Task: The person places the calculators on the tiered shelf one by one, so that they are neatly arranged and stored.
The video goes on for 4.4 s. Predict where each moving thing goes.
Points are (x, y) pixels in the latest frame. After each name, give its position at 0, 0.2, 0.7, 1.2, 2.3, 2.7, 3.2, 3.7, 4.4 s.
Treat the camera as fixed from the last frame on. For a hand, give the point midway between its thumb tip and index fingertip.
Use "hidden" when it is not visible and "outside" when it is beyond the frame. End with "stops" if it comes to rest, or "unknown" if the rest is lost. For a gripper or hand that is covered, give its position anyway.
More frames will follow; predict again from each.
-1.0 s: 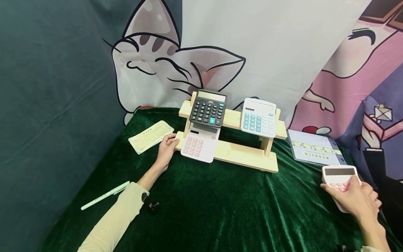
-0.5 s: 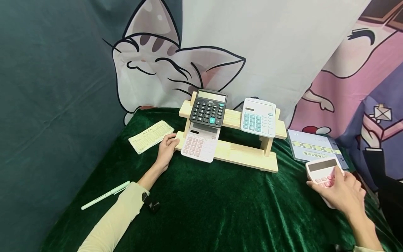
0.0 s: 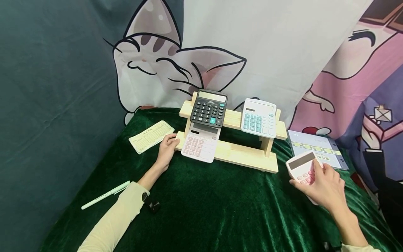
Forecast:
pink calculator with dark pink keys: (309, 176) (301, 175) (285, 171) (267, 167) (248, 159) (248, 157) (249, 157) (249, 157) (249, 153)
right hand: (304, 172) (296, 170) (279, 166) (260, 163) (242, 155) (245, 151) (245, 160) (242, 167) (242, 162)

